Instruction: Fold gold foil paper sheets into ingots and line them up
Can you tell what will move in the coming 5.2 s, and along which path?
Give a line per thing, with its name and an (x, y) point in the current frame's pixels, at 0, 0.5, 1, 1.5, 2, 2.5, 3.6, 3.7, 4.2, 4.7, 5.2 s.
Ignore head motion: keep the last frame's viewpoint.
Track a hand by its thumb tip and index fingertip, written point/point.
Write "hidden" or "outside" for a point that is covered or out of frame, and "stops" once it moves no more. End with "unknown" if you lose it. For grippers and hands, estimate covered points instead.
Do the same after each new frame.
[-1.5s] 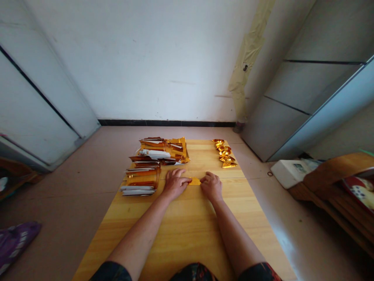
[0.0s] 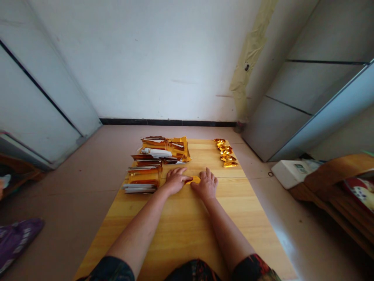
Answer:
left hand: (187, 180)/(192, 179) (186, 181)/(192, 179) (187, 183)/(191, 179) (187, 179)/(191, 179) (187, 178)/(190, 179) (189, 174)/(181, 162) (190, 177)/(190, 181) (189, 177)/(190, 181) (188, 177)/(189, 181) (188, 179)/(190, 182) (189, 181)/(190, 186)
right hand: (195, 182)/(199, 175) (196, 180)/(197, 176) (201, 183)/(198, 179) (200, 182)/(198, 182) (199, 179)/(198, 182) (197, 177)/(195, 180) (195, 178)/(194, 182) (195, 177)/(195, 182) (197, 177)/(196, 181) (196, 178)/(197, 181) (198, 173)/(197, 178)

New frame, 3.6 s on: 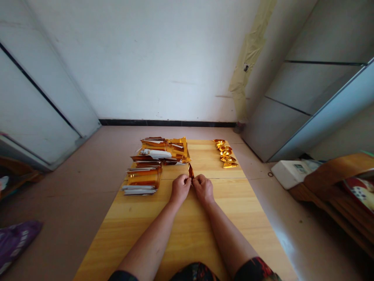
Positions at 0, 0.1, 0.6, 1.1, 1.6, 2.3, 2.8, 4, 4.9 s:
gold foil paper piece: (192, 174) (192, 174) (192, 174) (191, 175) (194, 178) (192, 181) (191, 179) (232, 171) (229, 168)
right hand: (195, 179)/(194, 183) (195, 178)/(195, 183) (197, 178)/(196, 182) (195, 179)/(196, 182) (198, 174)/(197, 179) (196, 176)/(196, 181) (194, 179)/(195, 180) (238, 172)/(237, 175) (236, 167)/(235, 169)

